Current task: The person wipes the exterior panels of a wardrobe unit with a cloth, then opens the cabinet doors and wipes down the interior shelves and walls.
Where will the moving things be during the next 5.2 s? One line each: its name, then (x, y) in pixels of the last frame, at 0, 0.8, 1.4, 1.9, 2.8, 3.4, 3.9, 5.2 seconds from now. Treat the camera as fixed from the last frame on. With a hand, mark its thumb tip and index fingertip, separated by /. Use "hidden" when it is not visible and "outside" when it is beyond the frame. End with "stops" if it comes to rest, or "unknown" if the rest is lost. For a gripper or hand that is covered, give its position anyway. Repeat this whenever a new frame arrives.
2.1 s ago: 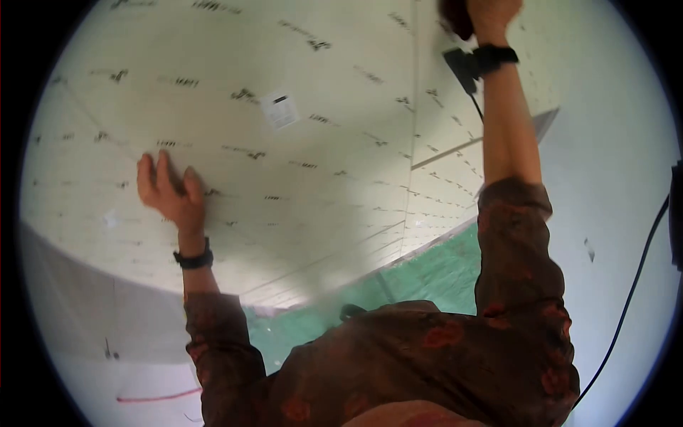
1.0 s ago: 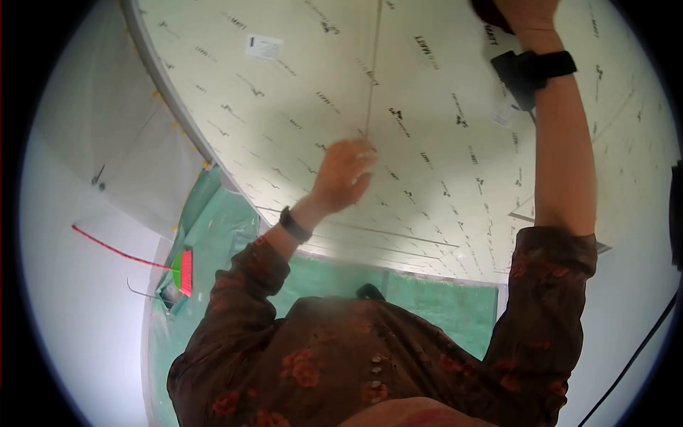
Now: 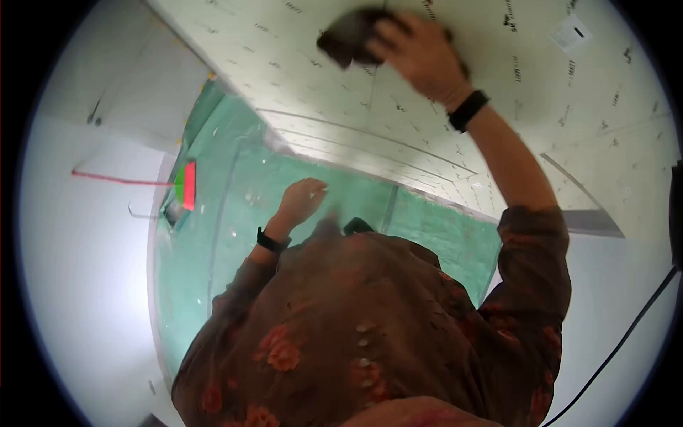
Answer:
dark brown cloth: (368, 37) (557, 148) (601, 196) (638, 156) hidden hidden hidden hidden
left hand: (322, 190)/(323, 186) (330, 147)/(332, 142) (416, 177)/(416, 171) (458, 170)/(459, 167) (540, 208)/(540, 205) (556, 209)/(556, 204) (582, 204)/(592, 205) (619, 209)/(623, 212)
right hand: (392, 49)/(376, 36) (555, 144)/(574, 156) (605, 191)/(606, 198) (626, 158)/(643, 163) unknown

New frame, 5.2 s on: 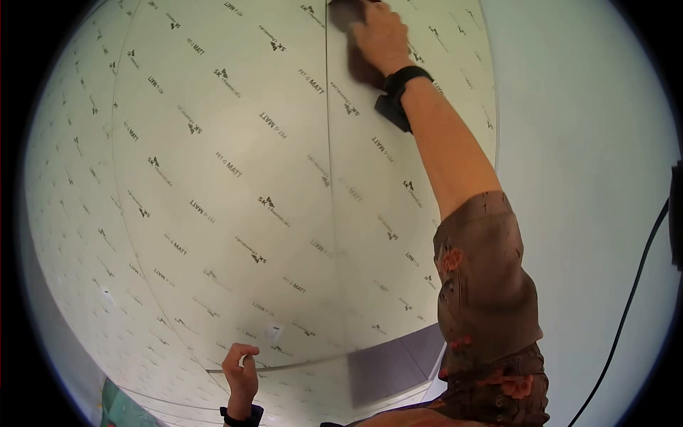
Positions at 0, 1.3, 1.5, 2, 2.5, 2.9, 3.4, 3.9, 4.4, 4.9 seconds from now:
dark brown cloth: (355, 37) (463, 84) (475, 106) (483, 159) (438, 185) (338, 133) (291, 118) (280, 129) stops
left hand: (247, 355)/(253, 352) (261, 345)/(265, 341) (261, 343)/(265, 341) (261, 345)/(263, 342) (250, 365)/(252, 361) (218, 378)/(220, 373) (191, 389)/(191, 385) (202, 383)/(203, 378) (190, 381)/(184, 367) (178, 395)/(175, 380)
right hand: (355, 25)/(367, 1) (466, 57)/(479, 51) (480, 80)/(492, 75) (481, 150)/(493, 142) (435, 188)/(448, 167) (334, 114)/(341, 82) (266, 71)/(277, 38) (268, 99)/(273, 63) (273, 135)/(273, 102) (275, 136)/(276, 103)

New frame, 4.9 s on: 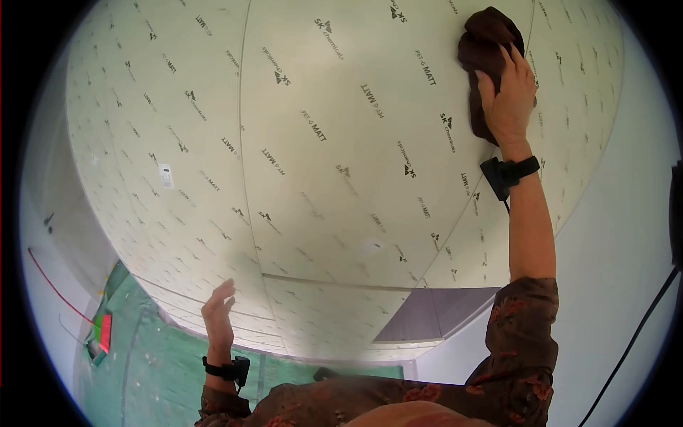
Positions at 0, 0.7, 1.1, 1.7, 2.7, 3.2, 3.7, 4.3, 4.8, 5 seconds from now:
dark brown cloth: (487, 64) hidden hidden (490, 69) (492, 73) (493, 77) stops
left hand: (227, 302)/(229, 284) (217, 296)/(222, 289) (211, 301)/(215, 290) (215, 310)/(218, 289) (205, 301)/(214, 293) (207, 304)/(212, 307) stops

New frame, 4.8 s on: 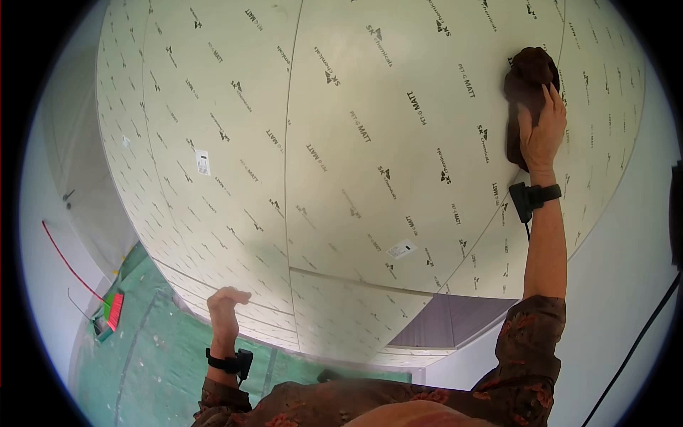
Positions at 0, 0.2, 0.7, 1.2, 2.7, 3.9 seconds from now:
left hand: (233, 294)/(242, 297) (233, 295)/(242, 298) (233, 294)/(242, 298) (233, 295)/(243, 299) (234, 291)/(243, 297) (254, 318)/(260, 322)

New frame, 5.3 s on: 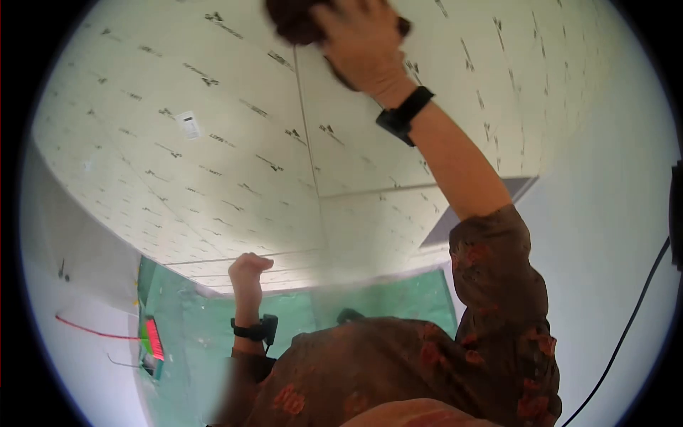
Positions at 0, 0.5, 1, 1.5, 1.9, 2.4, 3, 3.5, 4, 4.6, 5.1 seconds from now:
dark brown cloth: (315, 23) (415, 87) (471, 110) (463, 116) (545, 112) (562, 140) (546, 160) (541, 168) (515, 164) (508, 174) (412, 181)
left hand: (255, 263)/(262, 263) (239, 256)/(245, 258) (298, 89)/(326, 75) (423, 19)/(452, 19) (423, 23)/(457, 17) (356, 24)/(379, 2) (359, 40)/(361, 9) (356, 40)/(353, 8) (366, 44)/(363, 11) (329, 40)/(322, 10) (323, 32)/(337, 10)
right hand: (329, 28)/(319, 9) (411, 96)/(430, 75) (466, 118)/(486, 108) (464, 131)/(469, 114) (544, 112)/(561, 109) (567, 133)/(572, 138) (553, 154)/(556, 157) (545, 162)/(548, 163) (511, 171)/(522, 166) (503, 171)/(513, 169) (406, 194)/(411, 181)

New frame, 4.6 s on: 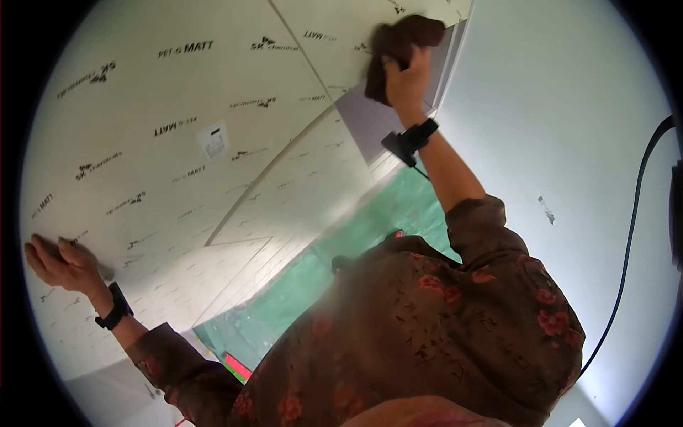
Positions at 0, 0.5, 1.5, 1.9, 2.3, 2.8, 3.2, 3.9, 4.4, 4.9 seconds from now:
dark brown cloth: (396, 51) (247, 181) (231, 219) (348, 147) (334, 134) (347, 125) (356, 135) (398, 197) (392, 274) (420, 251)
small cream cabinet door: (299, 187) (299, 187) (299, 187) (299, 187) (299, 187) (299, 187) (308, 172) (329, 203) (315, 246) (312, 271)
left hand: (57, 236)/(37, 233) (52, 230)/(36, 227) (112, 273)/(97, 268) (112, 266)/(98, 265) (112, 268)/(98, 262) (228, 253)/(232, 247) (286, 198)/(284, 180) (312, 215)/(309, 201) (318, 278)/(312, 266) (295, 303)/(292, 288)
right hand: (385, 52)/(402, 39) (255, 198)/(244, 185) (243, 225)/(238, 223) (345, 128)/(359, 118) (339, 115)/(349, 102) (352, 102)/(348, 97) (360, 114)/(357, 106) (406, 184)/(399, 169) (405, 265)/(394, 255) (426, 234)/(416, 234)

